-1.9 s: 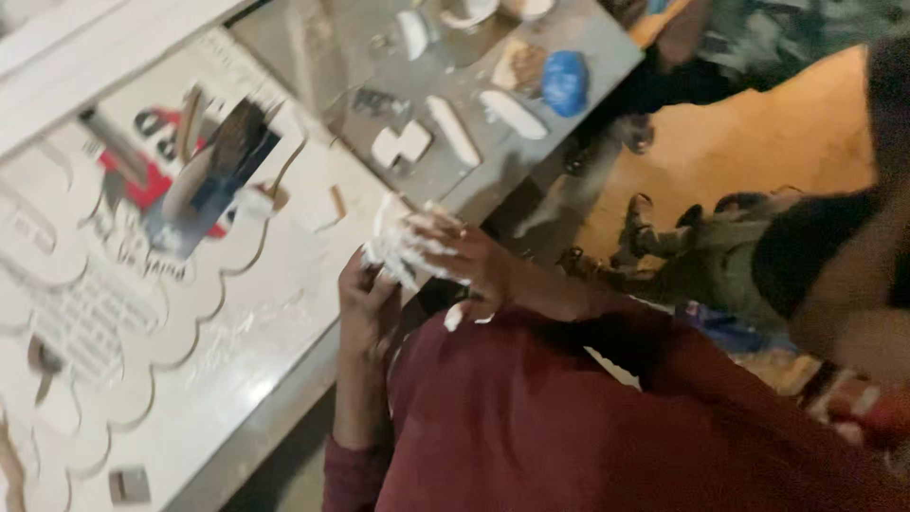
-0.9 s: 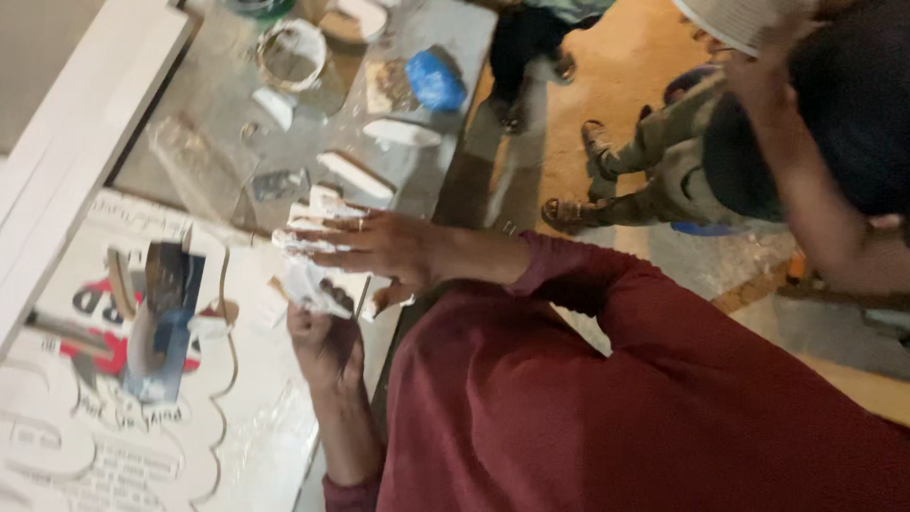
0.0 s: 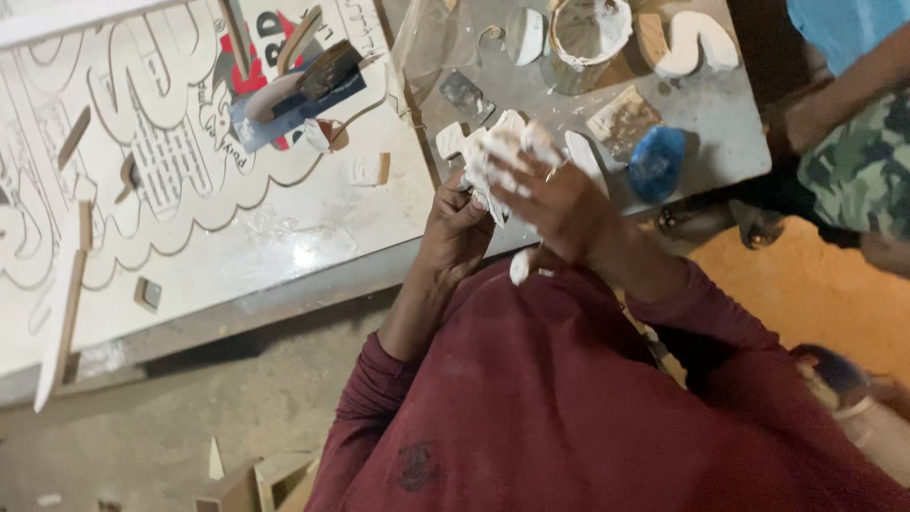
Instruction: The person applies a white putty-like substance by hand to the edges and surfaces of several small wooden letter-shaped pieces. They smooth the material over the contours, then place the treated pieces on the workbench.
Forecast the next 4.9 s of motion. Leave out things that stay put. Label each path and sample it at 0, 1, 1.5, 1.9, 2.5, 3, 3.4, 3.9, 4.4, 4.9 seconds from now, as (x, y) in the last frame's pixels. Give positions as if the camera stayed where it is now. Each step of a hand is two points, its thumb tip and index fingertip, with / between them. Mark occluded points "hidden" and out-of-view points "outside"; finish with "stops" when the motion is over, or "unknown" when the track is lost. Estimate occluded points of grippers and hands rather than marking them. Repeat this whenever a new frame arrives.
putty-coated wooden letter piece: (489, 165) (494, 188) (478, 189) (473, 198) (493, 192) (503, 196) (502, 223) (499, 231) (506, 237) (475, 226)
left hand: (484, 199)/(491, 173) (490, 227)/(496, 211) (475, 240)/(479, 207) (472, 240)/(476, 204) (491, 235)/(494, 197) (482, 222)/(497, 211) (481, 236)/(504, 232) (480, 241)/(505, 236) (495, 238)/(517, 236) (457, 241)/(474, 232)
right hand: (521, 268)/(487, 174) (532, 321)/(470, 244) (548, 268)/(522, 208) (570, 276)/(524, 222) (562, 206)/(567, 168) (559, 233)/(541, 189) (617, 238)/(550, 188) (598, 261)/(544, 201) (611, 249)/(540, 207) (548, 275)/(521, 218)

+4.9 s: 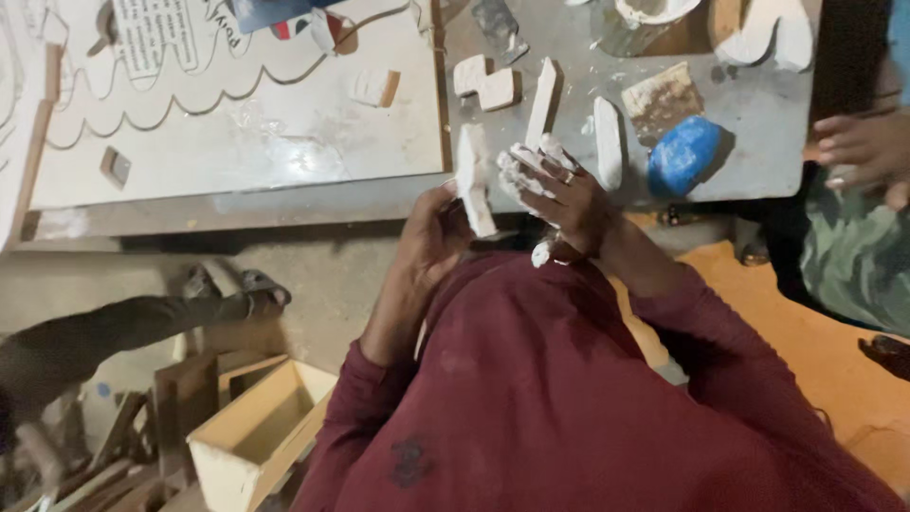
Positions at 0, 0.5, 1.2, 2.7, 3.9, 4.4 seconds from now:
putty-coated wooden letter piece: (473, 178) (404, 184) (382, 178) (346, 170) (370, 181) (378, 177)
left hand: (450, 190)/(471, 184) (384, 189)/(400, 186) (360, 174)/(381, 179) (323, 175)/(347, 176) (348, 180)/(370, 189) (356, 180)/(378, 186)
right hand: (534, 248)/(523, 182) (512, 150)/(520, 132) (429, 223)/(423, 169) (390, 248)/(367, 189) (407, 264)/(407, 202) (422, 252)/(422, 209)

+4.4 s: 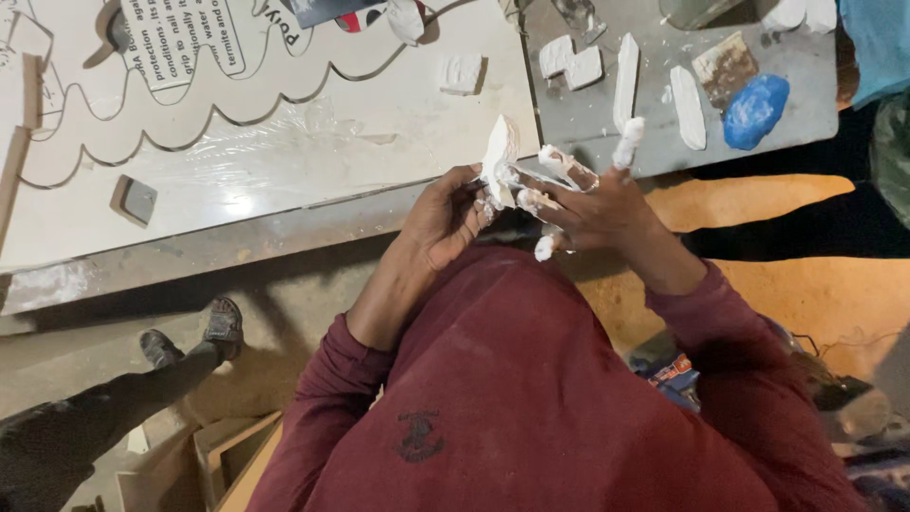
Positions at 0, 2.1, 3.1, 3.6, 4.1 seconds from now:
putty-coated wooden letter piece: (498, 161) (429, 174) (487, 238) (491, 203) (561, 122)
left hand: (475, 167)/(494, 172) (412, 183)/(431, 176) (479, 260)/(488, 242) (484, 226)/(491, 212) (540, 140)/(555, 139)
right hand: (537, 236)/(527, 193) outside outside outside (743, 99)/(674, 91)

